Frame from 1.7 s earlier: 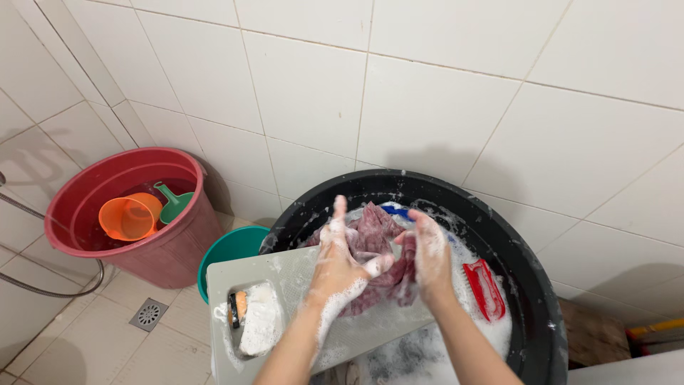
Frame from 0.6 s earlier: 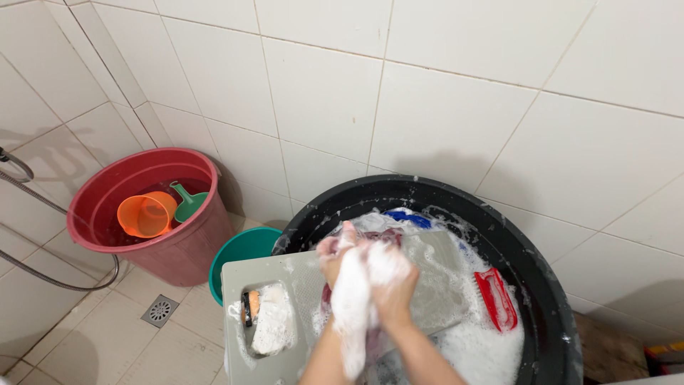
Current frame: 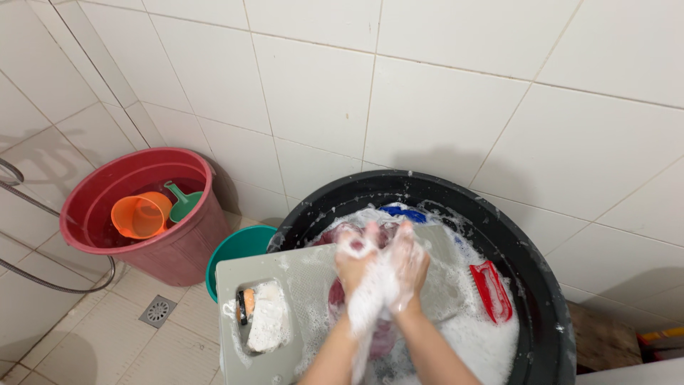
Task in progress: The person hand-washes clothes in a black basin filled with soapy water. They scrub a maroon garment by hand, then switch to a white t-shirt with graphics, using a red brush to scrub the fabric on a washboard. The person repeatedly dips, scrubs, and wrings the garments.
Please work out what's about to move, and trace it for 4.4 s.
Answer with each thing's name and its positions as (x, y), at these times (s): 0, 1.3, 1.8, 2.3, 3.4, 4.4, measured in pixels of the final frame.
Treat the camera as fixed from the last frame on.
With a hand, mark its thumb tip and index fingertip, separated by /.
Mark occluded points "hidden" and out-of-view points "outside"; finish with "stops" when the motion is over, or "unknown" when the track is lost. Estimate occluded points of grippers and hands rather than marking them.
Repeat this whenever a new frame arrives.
maroon garment: (358, 287) (389, 266) (372, 275) (369, 277) (369, 263) (358, 260)
left hand: (378, 232)/(371, 242) (331, 215)/(295, 164) (315, 250)/(304, 226) (358, 252)/(345, 249) (400, 258)/(389, 253) (365, 226)/(378, 245)
right hand: (402, 230)/(391, 251) (467, 217)/(460, 230) (403, 248)/(403, 242) (374, 258)/(368, 247) (382, 227)/(375, 227) (401, 247)/(387, 274)

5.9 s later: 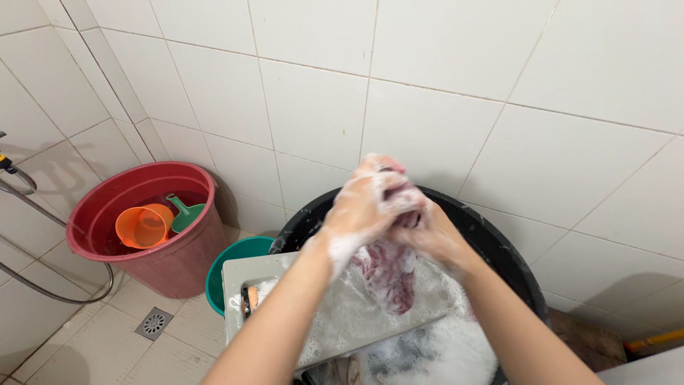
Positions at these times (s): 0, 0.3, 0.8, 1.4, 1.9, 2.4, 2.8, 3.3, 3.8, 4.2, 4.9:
maroon garment: (390, 262) (404, 228) (491, 212) (380, 237) (334, 260) (333, 261) (420, 218) (373, 188) (347, 226) (345, 220) (323, 230)
left hand: (414, 203)/(406, 190) (441, 268)/(371, 194) (398, 264)/(385, 247) (408, 211)/(370, 173) (398, 218)/(394, 225) (389, 219)/(392, 234) (462, 253)/(428, 200) (387, 175)/(411, 174) (380, 214)/(385, 220) (382, 236)/(379, 230) (358, 218)/(368, 220)
right hand: (387, 237)/(388, 193) (412, 246)/(413, 206) (557, 185)/(557, 184) (450, 218)/(427, 180) (413, 226)/(397, 226) (410, 223)/(394, 238) (464, 161)/(442, 188) (417, 214)/(413, 169) (394, 210)/(402, 216) (376, 194)/(390, 188) (356, 237)/(394, 207)

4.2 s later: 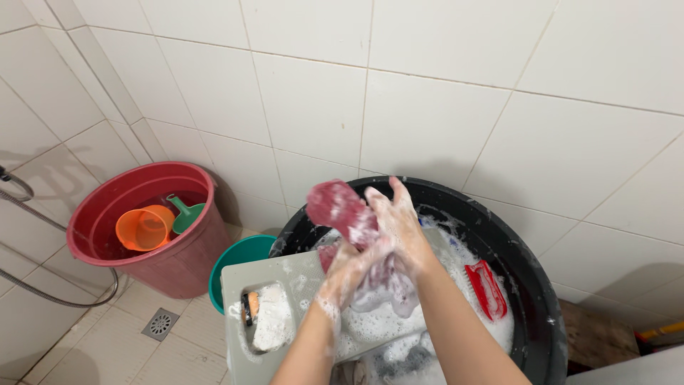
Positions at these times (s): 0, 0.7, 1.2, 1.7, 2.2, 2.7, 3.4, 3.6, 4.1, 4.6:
maroon garment: (347, 219) (324, 232) (331, 213) (322, 183) (319, 196) (332, 217) (320, 220) (322, 218) (337, 226) (328, 242)
left hand: (385, 235)/(382, 228) (360, 217)/(371, 219) (383, 228)/(372, 213) (370, 177)/(350, 182) (311, 166)/(309, 170) (354, 212)/(339, 192) (361, 216)/(350, 222) (369, 221)/(354, 227) (396, 240)/(379, 222) (383, 219)/(353, 208)
right hand: (379, 191)/(392, 184) (358, 239)/(398, 205) (393, 204)/(400, 190) (382, 222)/(400, 169) (375, 295)/(372, 274) (392, 215)/(391, 199) (371, 225)/(386, 216) (381, 226)/(381, 226) (414, 196)/(393, 201) (426, 234)/(395, 223)

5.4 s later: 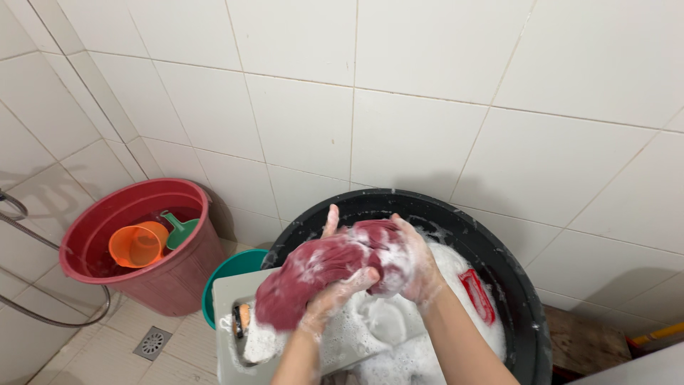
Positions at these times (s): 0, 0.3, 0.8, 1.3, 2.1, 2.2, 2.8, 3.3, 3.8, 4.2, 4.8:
maroon garment: (331, 262) (313, 252) (344, 251) (348, 208) (310, 229) (317, 243) (338, 251) (361, 225) (384, 208) (344, 198) (355, 254)
left hand: (378, 272)/(351, 217) (358, 243)/(343, 223) (328, 220)/(356, 223) (374, 209)/(379, 214) (326, 208)/(323, 211) (337, 224)/(336, 227) (331, 212)/(348, 223) (391, 211)/(391, 222) (405, 234)/(391, 238) (361, 191)/(355, 200) (381, 265)/(353, 226)
right hand: (397, 216)/(366, 225) (398, 231)/(352, 244) (373, 240)/(384, 245) (340, 295)/(351, 294) (405, 244)/(386, 263) (413, 246)/(375, 272) (339, 283)/(364, 289) (329, 310)/(360, 322) (346, 329)/(343, 323) (349, 300)/(363, 285) (401, 228)/(384, 228)

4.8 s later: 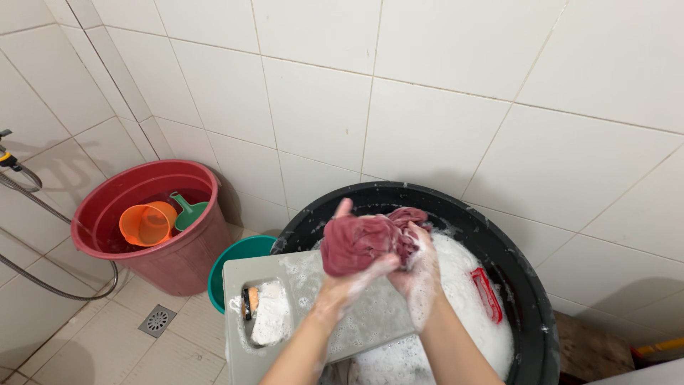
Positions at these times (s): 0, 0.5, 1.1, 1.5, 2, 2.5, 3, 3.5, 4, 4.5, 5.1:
maroon garment: (366, 241) (376, 246) (359, 262) (371, 212) (401, 236) (403, 220) (373, 228) (385, 218) (417, 204) (372, 290) (392, 308)
left hand: (393, 252)/(366, 213) (347, 216)/(347, 206) (340, 209)/(338, 202) (334, 159)/(298, 141) (425, 263)/(400, 216) (335, 204)/(336, 207) (355, 176)/(341, 161) (369, 196)/(357, 167) (340, 202)/(341, 203) (393, 181)/(389, 175) (393, 196)/(385, 190)
right hand: (413, 219)/(395, 218) (415, 213)/(398, 206) (384, 278)/(364, 243) (357, 302)/(387, 250) (434, 236)/(383, 226) (407, 195)/(410, 193) (370, 293)/(351, 271) (443, 212)/(383, 222) (401, 206)/(408, 176) (345, 316)/(342, 304) (337, 307)/(331, 291)

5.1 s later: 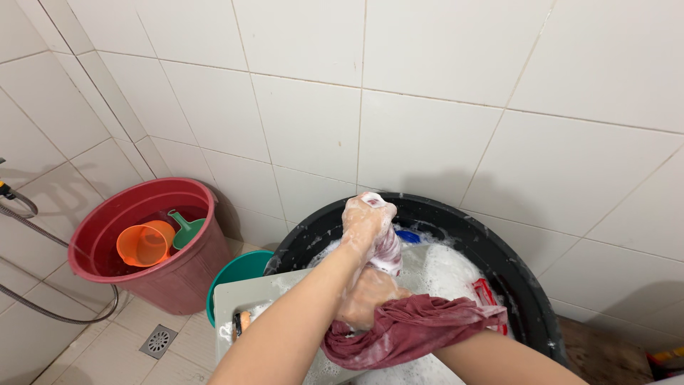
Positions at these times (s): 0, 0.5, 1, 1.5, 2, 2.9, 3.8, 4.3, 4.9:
maroon garment: (395, 326) (396, 318) (360, 225) (319, 224) (261, 197) (216, 264) (259, 278) hidden hidden
white t-shirt with graphics: hidden hidden hidden (372, 241) (372, 241) (372, 241) (372, 241) (365, 229) (386, 212)
left hand: (389, 211)/(382, 204) (388, 223)/(384, 219) (342, 217)/(287, 203) (309, 234)/(280, 213) (223, 216)/(215, 215) (205, 250)/(184, 252) (359, 271)/(348, 255) (362, 258)/(348, 268) (368, 267)/(352, 269)
right hand: (337, 329)/(330, 312) (331, 323)/(324, 301) (393, 180)/(369, 189) (338, 188)/(360, 196) (242, 244)/(275, 178) (288, 221)/(294, 222) (435, 235)/(432, 241) (376, 251)/(389, 233) (424, 177)/(419, 180)

